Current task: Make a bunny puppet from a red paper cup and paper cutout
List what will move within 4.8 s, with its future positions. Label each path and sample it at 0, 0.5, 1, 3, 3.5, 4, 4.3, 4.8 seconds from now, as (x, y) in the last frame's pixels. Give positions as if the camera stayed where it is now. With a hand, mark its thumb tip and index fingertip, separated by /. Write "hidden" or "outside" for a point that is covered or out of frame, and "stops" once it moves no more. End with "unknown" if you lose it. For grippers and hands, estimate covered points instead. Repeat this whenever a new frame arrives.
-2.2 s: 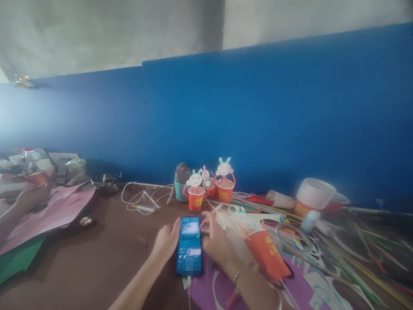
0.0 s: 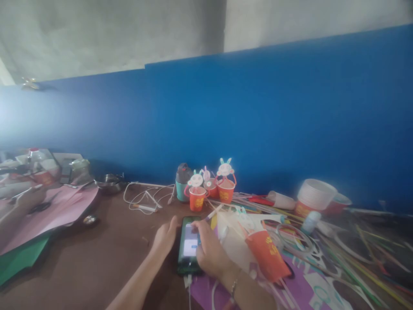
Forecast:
left hand: (174, 217)/(181, 230) (183, 226)/(185, 219) (246, 309)/(241, 292) unknown
right hand: (203, 251)/(190, 229) (214, 222)/(213, 205) (280, 183)/(275, 170) (296, 264)/(315, 282) (305, 241)/(297, 243) (303, 249)/(296, 246) (305, 249)/(299, 246) (301, 251)/(298, 249)

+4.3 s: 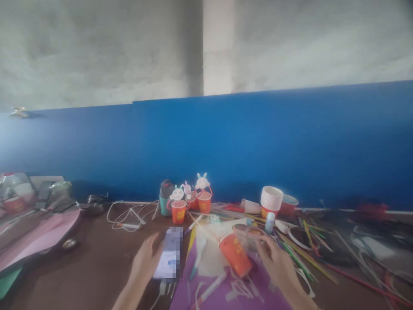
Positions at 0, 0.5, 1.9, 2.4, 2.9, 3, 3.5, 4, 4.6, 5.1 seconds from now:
red paper cup bunny puppet with straw arms: (235, 255) (235, 255) (233, 251) (236, 231) (238, 235) stops
left hand: (160, 243)/(159, 235) (155, 259)/(170, 255) (211, 289)/(217, 276) (210, 234)/(207, 225) (166, 241)/(170, 242) (168, 238)/(171, 239) (167, 240)/(171, 241) (168, 239)/(172, 240) (168, 244)/(173, 245) (165, 247)/(171, 246)
right hand: (258, 242)/(256, 242) (256, 244)/(256, 244) (236, 257)/(236, 234) (231, 233)/(242, 219) unknown

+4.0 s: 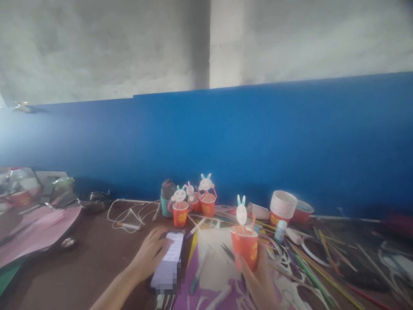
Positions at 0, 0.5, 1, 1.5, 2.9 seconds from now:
left hand: (167, 245)/(173, 245) (167, 250)/(173, 251) (164, 254)/(171, 252) (166, 264)/(174, 261) (165, 264)/(175, 260)

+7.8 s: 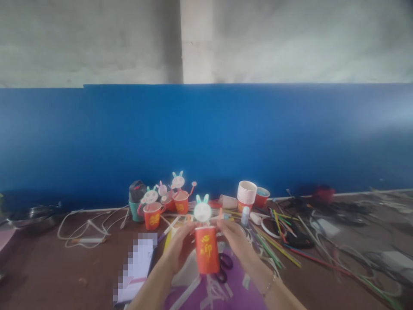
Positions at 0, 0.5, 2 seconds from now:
red paper cup bunny puppet with straw arms: (207, 249) (191, 234) (190, 235)
black-handled scissors: (222, 265) (222, 265) (227, 237)
left hand: (197, 224)/(203, 226) (186, 216)/(187, 215) (188, 218)/(187, 218)
right hand: (217, 221)/(208, 226) (232, 236)/(234, 243) (237, 242)/(228, 233)

